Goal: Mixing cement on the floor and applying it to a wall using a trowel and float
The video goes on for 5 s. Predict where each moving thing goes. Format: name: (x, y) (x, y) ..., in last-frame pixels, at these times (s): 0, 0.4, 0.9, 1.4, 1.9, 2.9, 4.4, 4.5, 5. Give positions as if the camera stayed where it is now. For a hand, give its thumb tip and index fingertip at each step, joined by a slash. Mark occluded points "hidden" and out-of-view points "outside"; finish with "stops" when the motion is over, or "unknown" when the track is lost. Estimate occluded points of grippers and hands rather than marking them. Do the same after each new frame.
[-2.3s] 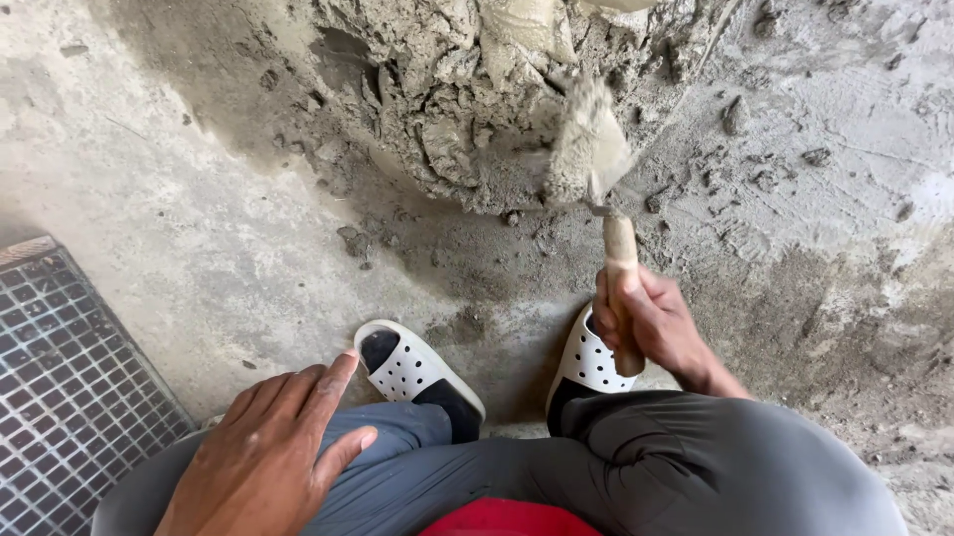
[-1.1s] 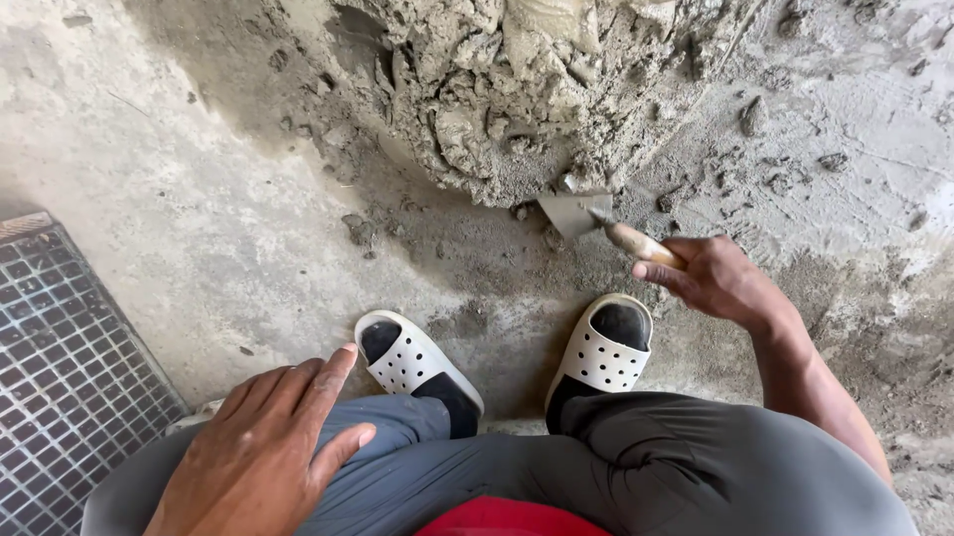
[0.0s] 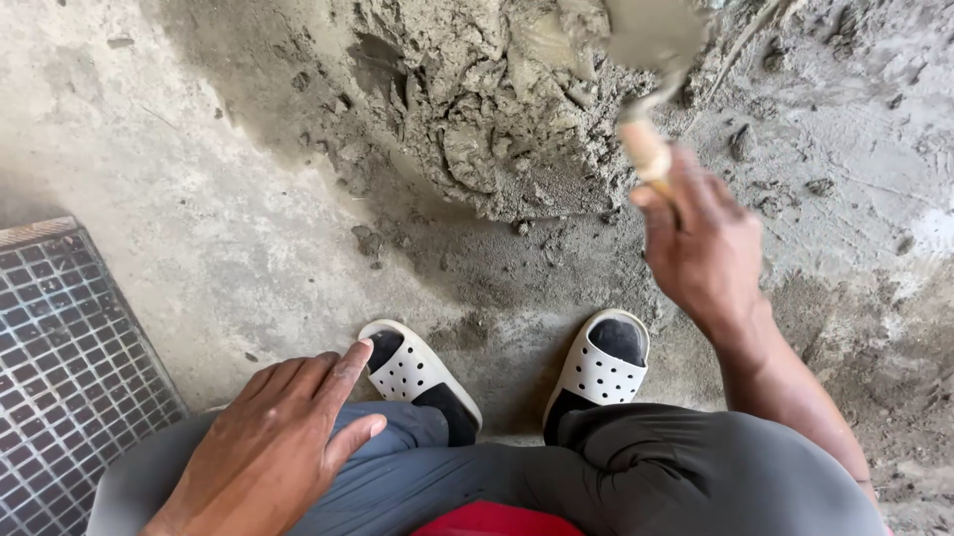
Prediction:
pointed trowel with tan wooden handle: (637, 119) (641, 219) (532, 211) (769, 164) (723, 70) (569, 228) (777, 80) (753, 90) (583, 257)
right hand: (647, 182)/(671, 142) (630, 273)/(663, 289) (543, 253)/(565, 274) (741, 242)/(723, 249) (714, 161)/(716, 160) (581, 278)/(599, 288) (719, 157)/(784, 92) (705, 181)/(703, 145) (602, 293)/(612, 316)

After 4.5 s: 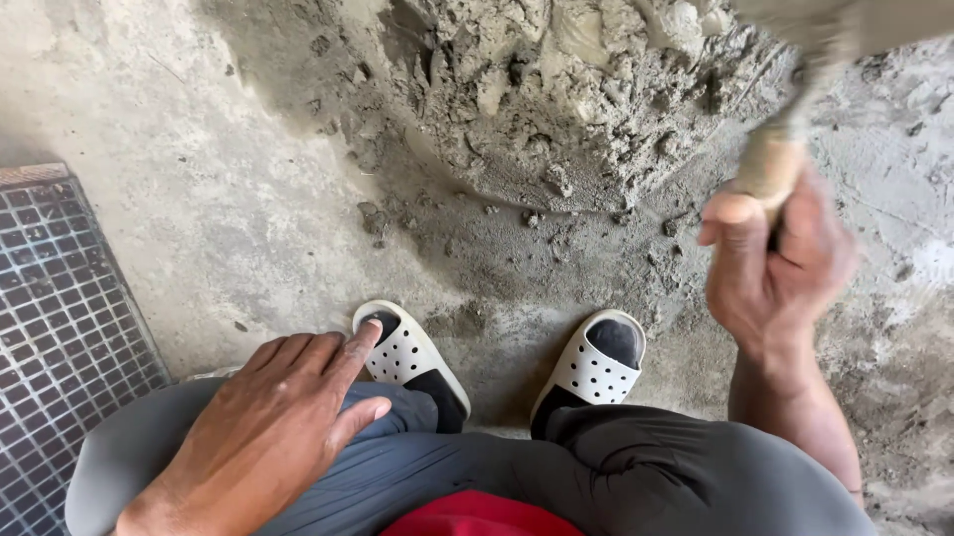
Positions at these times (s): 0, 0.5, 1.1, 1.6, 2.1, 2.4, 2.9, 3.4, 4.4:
pointed trowel with tan wooden handle: (790, 119) (587, 266) (597, 230) (819, 194) (633, 245) (587, 258) (634, 201) (817, 0) (678, 92)
left hand: (379, 406)/(368, 322) (382, 408)/(370, 324) (382, 411)/(368, 326) (383, 409)/(372, 325) (375, 408)/(362, 323) (376, 409)/(360, 322) (375, 410)/(362, 324) (379, 409)/(365, 320) (392, 355)/(385, 281)
right hand: (736, 200)/(732, 166) (603, 303)/(610, 326) (607, 266)/(626, 291) (800, 294)/(804, 218) (650, 308)/(655, 317) (606, 302)/(625, 318) (648, 245)/(665, 261) (798, 63)/(811, 97) (673, 152)/(699, 160)

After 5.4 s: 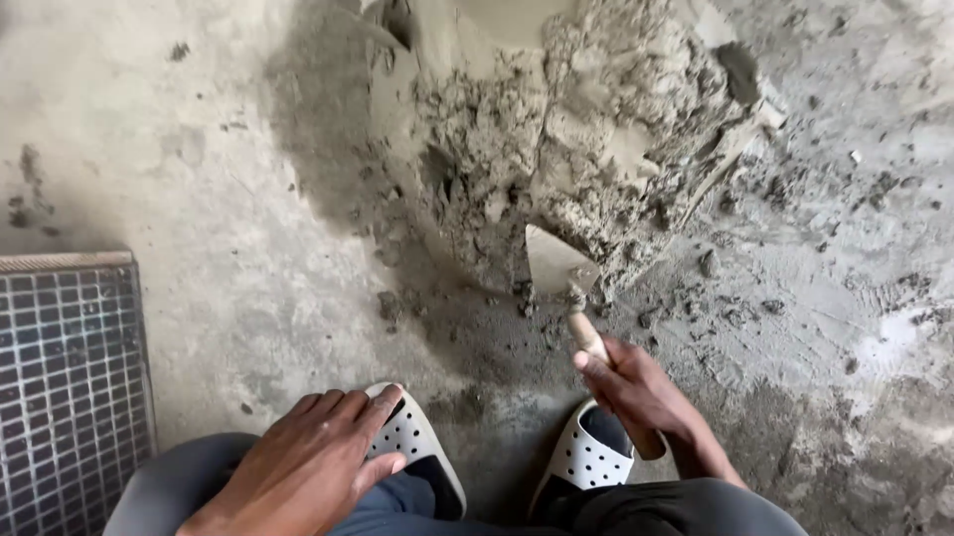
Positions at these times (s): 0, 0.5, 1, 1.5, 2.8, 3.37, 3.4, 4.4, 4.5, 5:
pointed trowel with tan wooden handle: (577, 316) (594, 282) (639, 360) (616, 334) (554, 341) (628, 239) (622, 244) (520, 290) (547, 276) (517, 351)
right hand: (582, 362)/(588, 377) (593, 323)/(592, 332) (643, 387)/(650, 422) (620, 365)/(624, 392) (568, 370)/(575, 393) (638, 300)/(611, 311) (636, 290)/(612, 311) (540, 328)/(534, 338) (564, 329)/(555, 339) (549, 390)/(538, 396)

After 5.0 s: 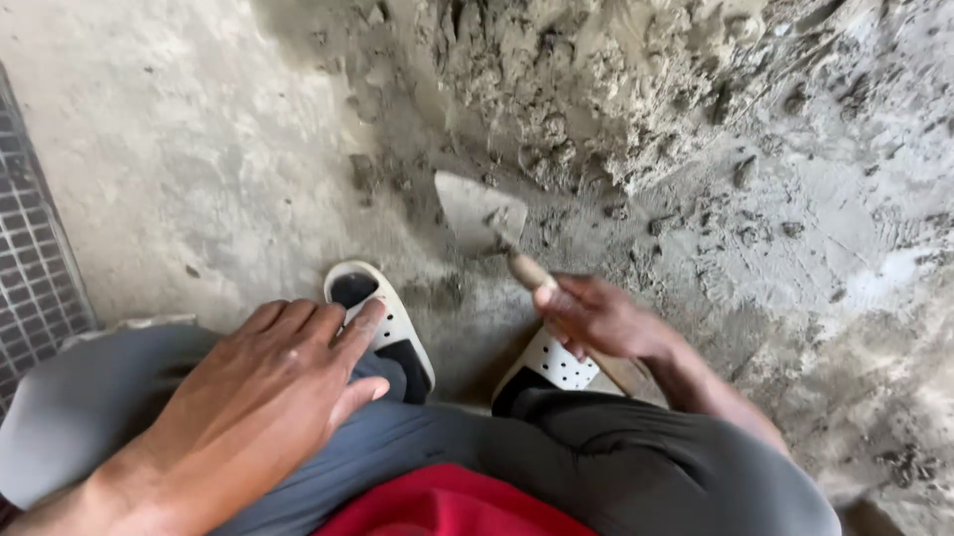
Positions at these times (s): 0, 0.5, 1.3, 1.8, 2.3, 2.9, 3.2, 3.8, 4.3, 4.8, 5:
pointed trowel with tan wooden handle: (516, 259) (530, 207) (641, 188) (501, 246) (523, 189) (522, 317) (536, 181) (481, 210) (558, 145) (537, 261) (586, 253)
left hand: (375, 385)/(372, 295) (384, 380)/(380, 299) (379, 389)/(373, 305) (382, 383)/(380, 301) (377, 383)/(373, 300) (378, 381)/(370, 304) (385, 390)/(382, 309) (380, 390)/(379, 307) (385, 386)/(381, 305) (397, 438)/(414, 343) (369, 313)/(371, 257)
right hand: (548, 307)/(532, 310) (538, 238)/(538, 264) (681, 219)/(668, 224) (511, 287)/(517, 303) (529, 228)/(529, 260) (564, 402)/(562, 385) (568, 213)/(555, 232) (480, 245)/(495, 260) (589, 171)/(572, 188) (542, 333)/(556, 319) (599, 320)/(607, 281)

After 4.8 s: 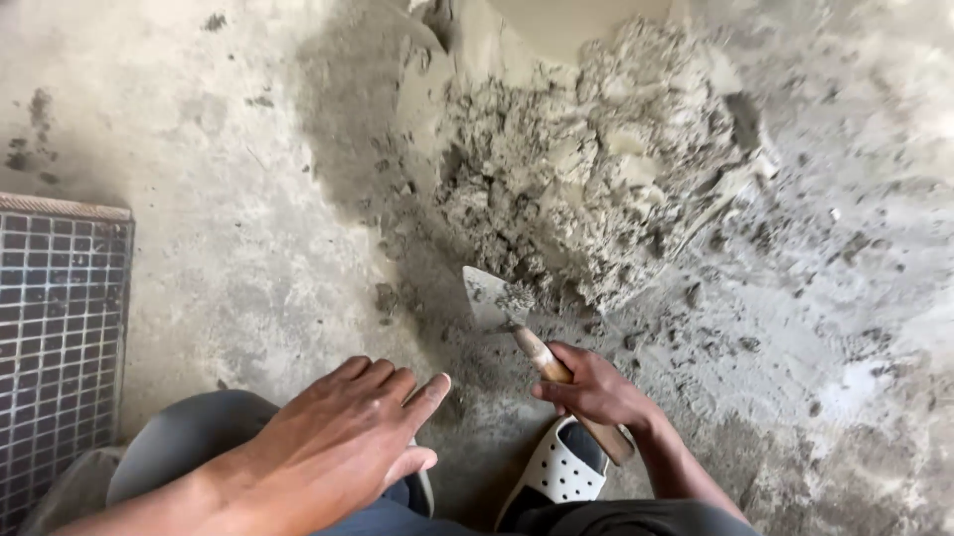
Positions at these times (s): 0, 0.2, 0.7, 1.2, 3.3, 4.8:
pointed trowel with tan wooden handle: (523, 333) (560, 324) (634, 374) (724, 366) (708, 273) (578, 113)
broad trowel with pale whitish handle: (422, 15) (422, 15) (422, 15) (422, 15) (270, 39) (458, 135)
left hand: (424, 453)/(436, 376) (412, 339)/(414, 304) (358, 49)/(369, 62) (438, 121)/(418, 113) outside/(377, 26) (479, 148)/(471, 193)
right hand: (533, 391)/(543, 382) (576, 375)/(579, 347) (643, 431)/(668, 428) (761, 434)/(794, 439) (730, 336)/(791, 340) (571, 168)/(587, 201)

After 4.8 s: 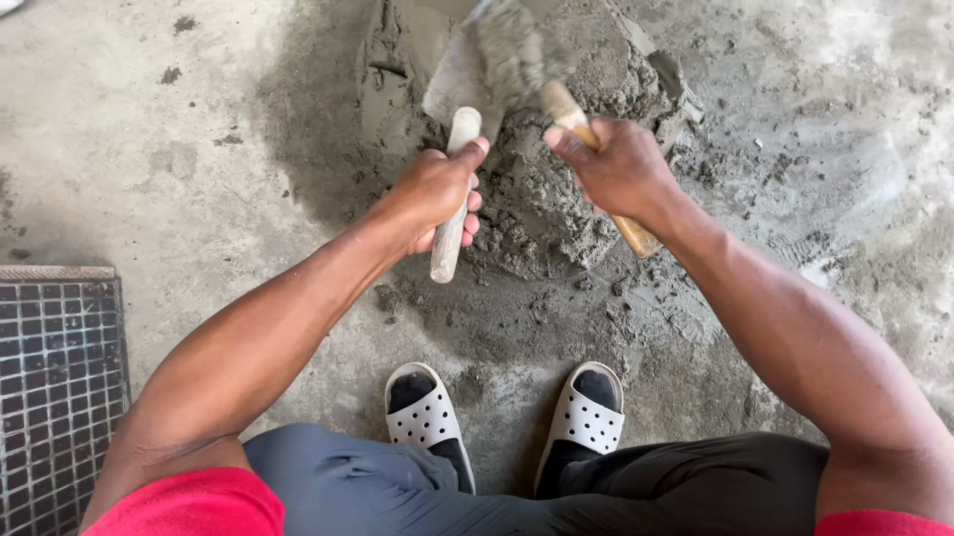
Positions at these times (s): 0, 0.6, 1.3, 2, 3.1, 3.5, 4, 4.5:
pointed trowel with tan wooden handle: (553, 94) (598, 101) (625, 138) (593, 187) (599, 179) (646, 139) (630, 137) (605, 157)
broad trowel with pale whitish handle: (467, 122) (505, 140) (524, 140) (481, 108) (482, 125) (506, 157) (459, 126) (479, 157)
left hand: (476, 141)/(475, 185) (505, 146)/(509, 199) (512, 134)/(522, 186) (472, 132)/(474, 186) (477, 156)/(487, 202) (497, 203)/(498, 232) (456, 162)/(464, 201) (478, 195)/(478, 234)
right hand: (558, 141)/(578, 169) (644, 118)/(658, 94) (630, 193)/(622, 135) (620, 215)/(625, 185) (622, 202)/(636, 169) (647, 181)/(662, 137) (633, 186)/(648, 206) (605, 195)/(638, 184)

